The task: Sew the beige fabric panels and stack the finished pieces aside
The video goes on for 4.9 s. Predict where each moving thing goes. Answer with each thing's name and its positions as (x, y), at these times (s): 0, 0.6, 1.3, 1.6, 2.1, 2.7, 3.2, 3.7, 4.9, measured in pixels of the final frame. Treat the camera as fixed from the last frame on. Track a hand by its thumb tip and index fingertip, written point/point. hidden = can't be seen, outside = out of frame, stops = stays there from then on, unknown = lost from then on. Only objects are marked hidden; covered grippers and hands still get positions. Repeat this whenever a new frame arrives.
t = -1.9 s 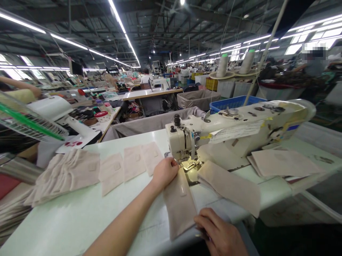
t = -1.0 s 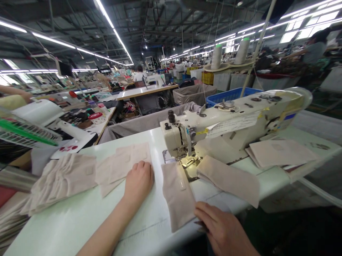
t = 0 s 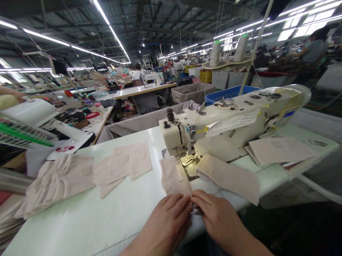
beige fabric panel: (176, 186) (173, 177) (170, 166) (169, 162) (166, 158) (163, 155) (160, 155) (157, 155) (157, 155)
beige fabric panel: (229, 177) (229, 177) (222, 174) (221, 173) (221, 172) (226, 176) (215, 205) (192, 213) (180, 199)
metal thread snips: (198, 210) (202, 195) (232, 169) (232, 168) (235, 168) (257, 181) (243, 205) (216, 210) hidden
left hand: (188, 221)/(196, 211) (185, 205)/(193, 195) (179, 187)/(187, 180) (178, 182)/(184, 177) (176, 173)/(181, 168) (175, 170)/(180, 165) (173, 171)/(176, 163) (181, 170)/(179, 176) (174, 163)/(174, 168)
right hand: (208, 211)/(190, 203) (210, 197)/(194, 188) (231, 169)/(228, 166) (230, 168)/(227, 165) (231, 166)/(228, 167) (242, 174)/(237, 172) (221, 204)/(228, 209) (201, 210)/(206, 211) unknown

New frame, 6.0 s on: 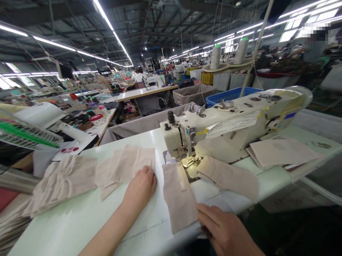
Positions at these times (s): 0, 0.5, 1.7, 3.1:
beige fabric panel: (145, 164) (152, 165) stops
beige fabric panel: (179, 196) (178, 192) (174, 172) (164, 156)
metal thread snips: (204, 231) (204, 229) (194, 195) (195, 200)
left hand: (153, 175)/(155, 179) (187, 226)/(198, 217) (182, 201)/(191, 189) (176, 172)/(181, 166)
right hand: (213, 229)/(198, 222) (213, 227)/(194, 214) (199, 193)/(186, 189) (203, 198)/(189, 193)

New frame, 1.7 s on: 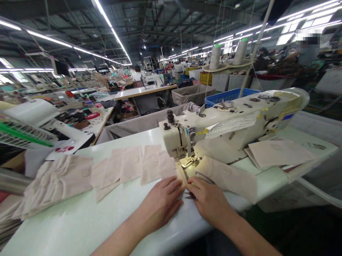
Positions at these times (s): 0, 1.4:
beige fabric panel: (172, 173) (162, 157)
left hand: (180, 202)/(189, 190) (174, 172)/(180, 167)

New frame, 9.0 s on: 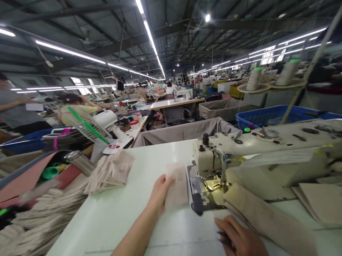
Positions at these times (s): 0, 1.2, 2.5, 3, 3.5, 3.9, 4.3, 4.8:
beige fabric panel: (177, 185) (189, 215) (201, 217) (134, 168) (123, 168) (128, 167) stops
beige fabric panel: (267, 220) (267, 220) (267, 220) (267, 220) (267, 220) (266, 208) (281, 218) outside
metal thread snips: (224, 238) (232, 229) (249, 222) (244, 229) (239, 236) (282, 228) (312, 225) outside
left hand: (174, 177)/(175, 180) (178, 197)/(175, 193) (193, 218)/(188, 211) (132, 165)/(133, 163) (126, 162)/(127, 153) (204, 200)/(205, 206) (232, 205)/(241, 198) (260, 221)/(259, 227)
right hand: (228, 233)/(215, 221) (218, 223)/(221, 242) (232, 219)/(231, 220) unknown

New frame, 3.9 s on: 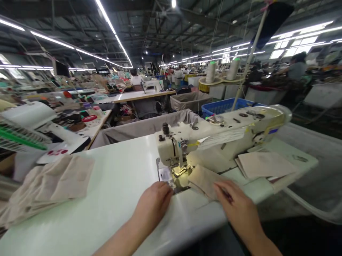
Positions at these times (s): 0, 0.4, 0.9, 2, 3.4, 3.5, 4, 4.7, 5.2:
beige fabric panel: (211, 183) (221, 188) (238, 206) (175, 229) (171, 211) (171, 211) (171, 207) (169, 200) (167, 190)
beige fabric panel: hidden hidden (223, 205) (214, 200) stops
metal thread snips: (227, 194) (244, 186) (257, 193) (212, 245) (196, 246) (196, 246) (194, 242) (191, 234) (203, 208)
left hand: (170, 191)/(172, 196) (194, 187)/(201, 180) (211, 194)/(210, 199) (169, 180)/(171, 183) (168, 172)/(167, 176) (168, 172)/(167, 176) (163, 169)/(164, 169) (181, 241)/(188, 227) (179, 224)/(185, 213)
right hand: (216, 190)/(213, 189) (235, 183)/(237, 186) (235, 193)/(236, 188) (199, 243)/(198, 241) (203, 240)/(190, 239) (202, 238)/(189, 238) (204, 237)/(188, 236) (202, 234)/(184, 226) (210, 211)/(196, 201)

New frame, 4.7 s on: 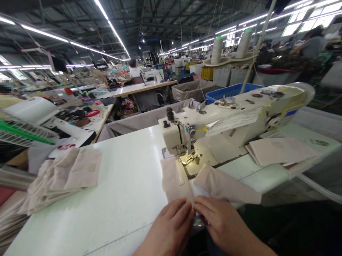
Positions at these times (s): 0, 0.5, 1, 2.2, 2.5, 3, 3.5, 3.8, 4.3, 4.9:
beige fabric panel: (177, 188) (174, 177) (171, 169) (163, 154) (162, 152) (144, 159) (141, 161) stops
beige fabric panel: (226, 186) (226, 186) (216, 181) (223, 178) (232, 198) (197, 211) (186, 199) (183, 201) (180, 202) (179, 196)
metal thread snips: (200, 218) (212, 194) (229, 176) (243, 178) (255, 189) (221, 206) (221, 208) (225, 210) (207, 230) (206, 225)
left hand: (191, 225)/(197, 212) (187, 209)/(194, 199) (183, 194)/(189, 188) (178, 169)/(181, 167) (178, 168)/(181, 164) (166, 164)/(167, 172) (166, 165)/(167, 173) (172, 162)/(171, 170) (174, 165)/(175, 169) (174, 161)/(173, 166)
right hand: (211, 218)/(193, 212) (220, 197)/(204, 188) (225, 175)/(223, 172) (232, 174)/(231, 175) (232, 179)/(233, 188) (208, 207)/(208, 208) (208, 202)/(211, 206) (209, 206)/(213, 213) (212, 223)/(200, 225) (216, 225)/(201, 224)

